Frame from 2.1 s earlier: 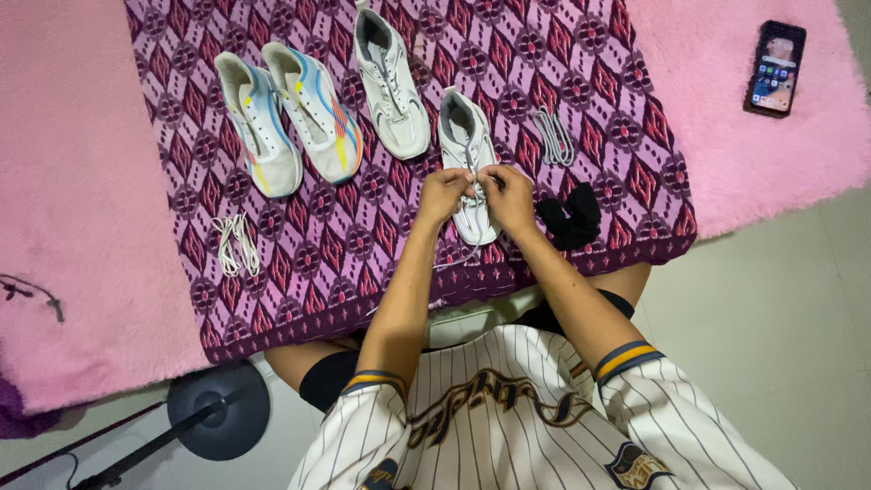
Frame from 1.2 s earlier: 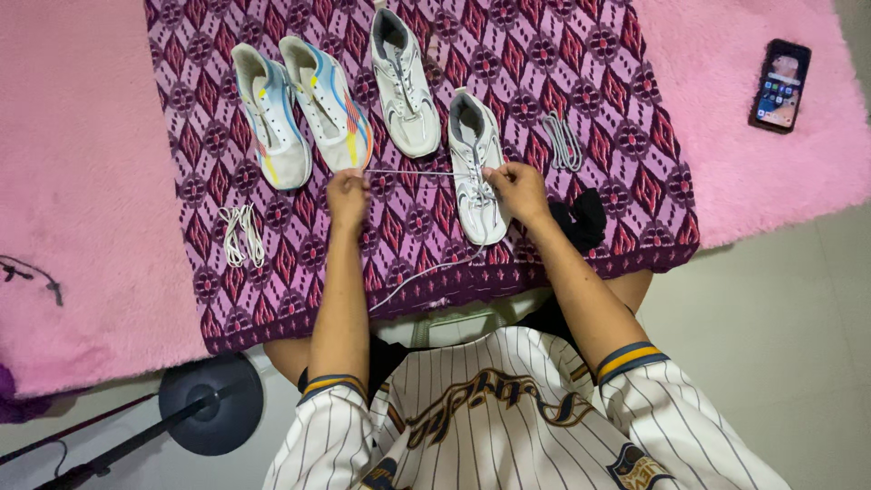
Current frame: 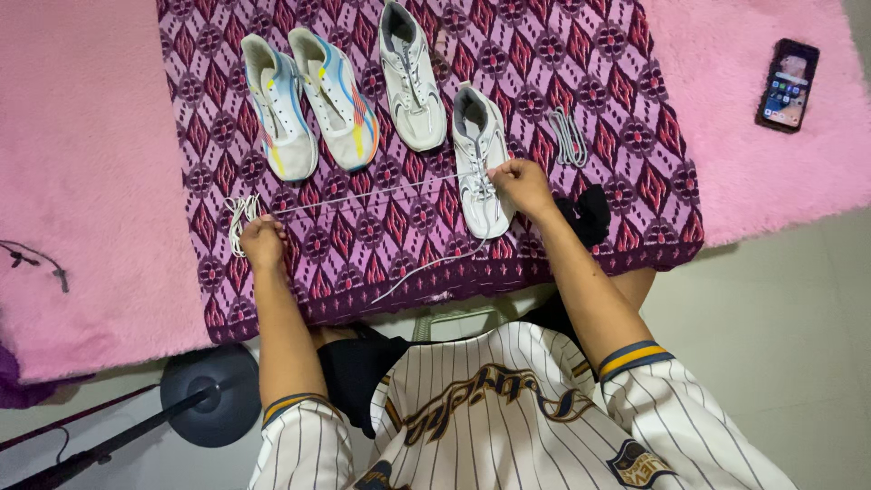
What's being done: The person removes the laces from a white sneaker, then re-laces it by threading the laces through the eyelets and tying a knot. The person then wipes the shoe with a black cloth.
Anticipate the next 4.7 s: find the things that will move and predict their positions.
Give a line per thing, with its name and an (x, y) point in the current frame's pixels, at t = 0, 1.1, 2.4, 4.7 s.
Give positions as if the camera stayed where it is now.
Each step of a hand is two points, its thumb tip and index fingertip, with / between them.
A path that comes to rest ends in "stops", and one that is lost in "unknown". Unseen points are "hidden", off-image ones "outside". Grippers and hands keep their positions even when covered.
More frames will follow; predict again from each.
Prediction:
white and grey sneaker: (480, 161) (480, 156) (497, 154) (485, 173)
light grey shoelace: (442, 178) (479, 180) (490, 171) (497, 173)
left hand: (270, 220)/(275, 218) (471, 177)/(465, 162) (441, 173)/(441, 172) (459, 29)/(453, 12)
right hand: (490, 173)/(493, 180) (490, 172)/(497, 176) (512, 183)/(517, 187) (581, 36)/(584, 37)

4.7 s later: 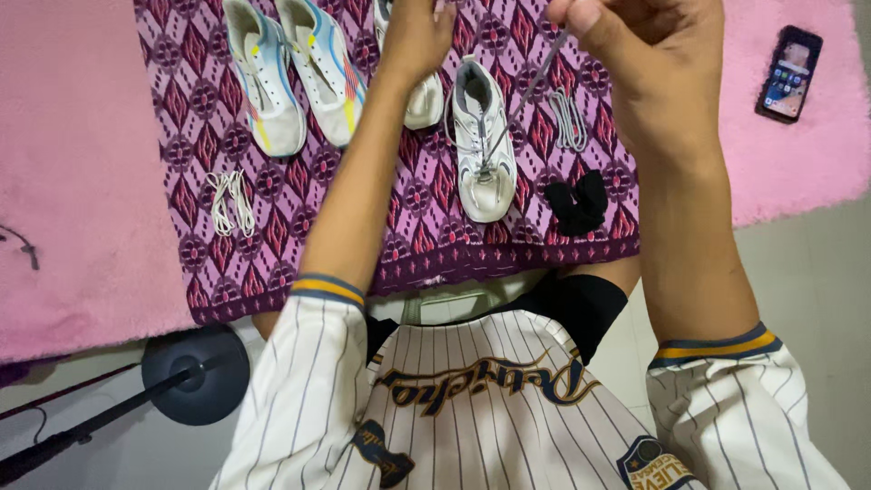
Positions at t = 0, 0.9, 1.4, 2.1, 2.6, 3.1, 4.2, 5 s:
light grey shoelace: (486, 157) (473, 153) (465, 153) (448, 159) (468, 163) (478, 153) (477, 157) (485, 155)
left hand: (452, 3)/outside (474, 75)/(493, 57) (383, 35)/(416, 47) (262, 35)/(258, 23) (263, 36)/(266, 41) (273, 32)/(273, 49) (458, 156)/(458, 147) (463, 156)/(463, 148)
right hand: (581, 10)/(584, 12) (493, 11)/(491, 23) (455, 54)/(460, 37) (477, 144)/(486, 124) (484, 81)/(485, 90) outside (488, 163)/(491, 137) (498, 146)/(487, 143)

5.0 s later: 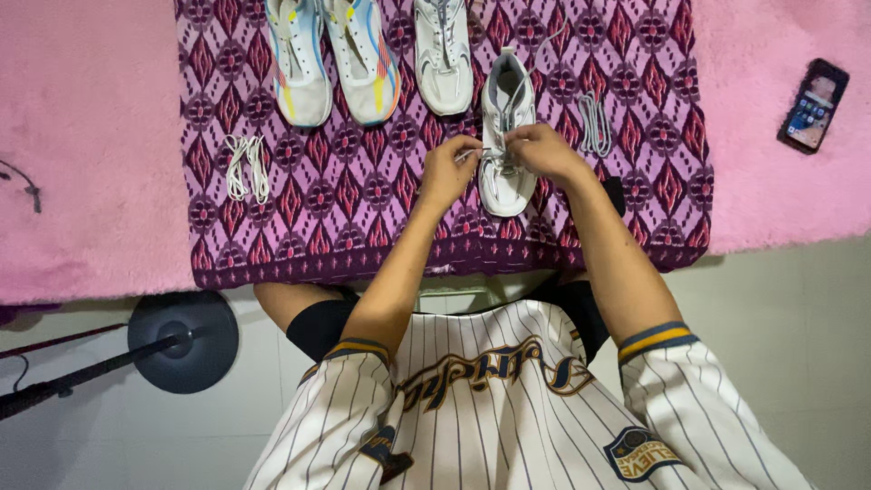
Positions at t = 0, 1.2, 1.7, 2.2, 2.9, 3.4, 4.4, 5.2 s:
white and grey sneaker: (506, 131) (506, 134) (506, 134) (507, 134) (506, 141) (506, 141) (486, 122) (486, 122)
light grey shoelace: (499, 154) (502, 156) (502, 158) (504, 158) (530, 151) (532, 155) (483, 115) (486, 143)
left hand: (478, 153)/(478, 145) (491, 154)/(492, 146) (486, 155)/(491, 146) (493, 152)/(506, 140) (492, 153)/(496, 143) (488, 151)/(492, 142) outside (478, 166)/(468, 156)
right hand: (513, 147)/(502, 143) (512, 147)/(503, 149) (508, 155)/(504, 142) (515, 155)/(515, 151) (684, 158)/(685, 158) (777, 192)/(783, 190) outside (500, 44)/(494, 51)

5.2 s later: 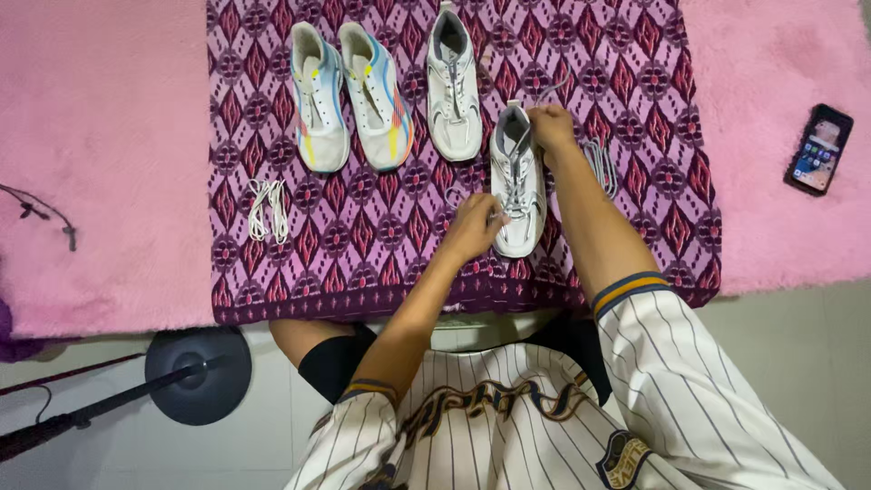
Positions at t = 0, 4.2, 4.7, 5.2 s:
light grey shoelace: (514, 193) (550, 177) (527, 203) (509, 184)
left hand: (508, 217)/(498, 207) (595, 70)/(591, 67) (518, 285)/(526, 280) (502, 196)/(508, 173)
right hand: (529, 102)/(523, 107) (622, 86)/(618, 77) (588, 165)/(579, 171) (509, 195)/(504, 185)

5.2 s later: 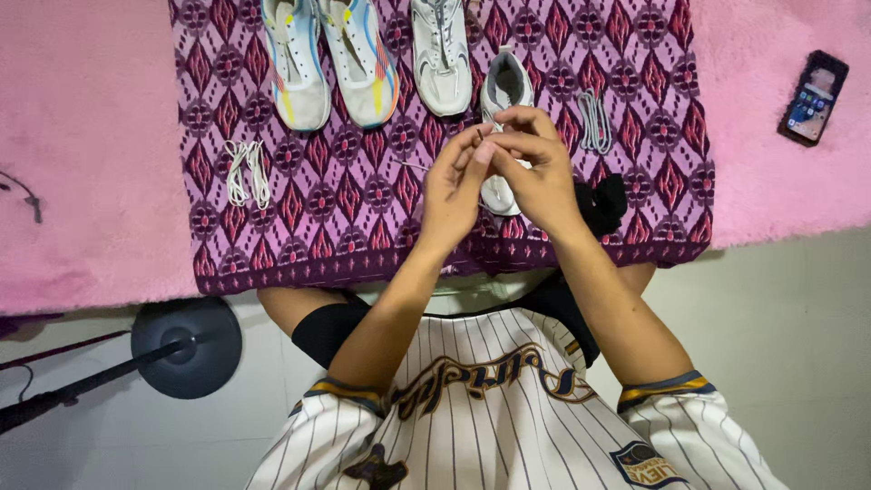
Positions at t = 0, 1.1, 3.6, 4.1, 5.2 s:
white and grey sneaker: (506, 109) (507, 125) (514, 135) stops
light grey shoelace: (490, 139) (497, 152) (507, 147) (507, 140) (542, 121)
left hand: (482, 153)/(488, 128) (491, 143)/(489, 137) (577, 23)/outside (550, 3)/(531, 19) (534, 18)/outside
right hand: (489, 151)/(484, 141) (505, 148)/(505, 136) outside (424, 239)/(422, 237) (411, 203)/(409, 181)

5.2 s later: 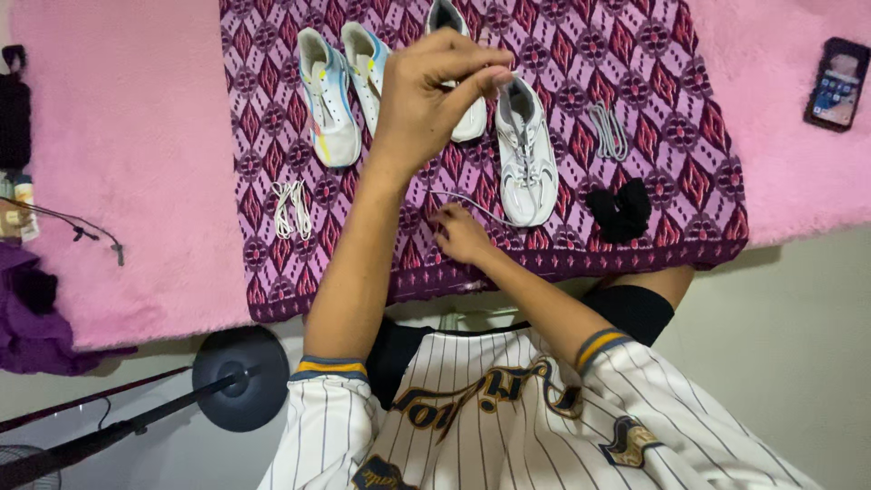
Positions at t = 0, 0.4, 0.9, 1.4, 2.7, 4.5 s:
light grey shoelace: (523, 161) (537, 158) (532, 161) (529, 163) (543, 156) (532, 165)
left hand: (503, 75)/(506, 55) (540, 72)/(544, 55) (495, 109)/(497, 95) (525, 164)/(529, 167) (510, 149)/(531, 141) (450, 193)/(443, 200)
right hand: (435, 237)/(432, 217) (541, 163)/(545, 154) (537, 163)/(539, 156) (531, 171)/(535, 159) (568, 134)/(572, 120) outside

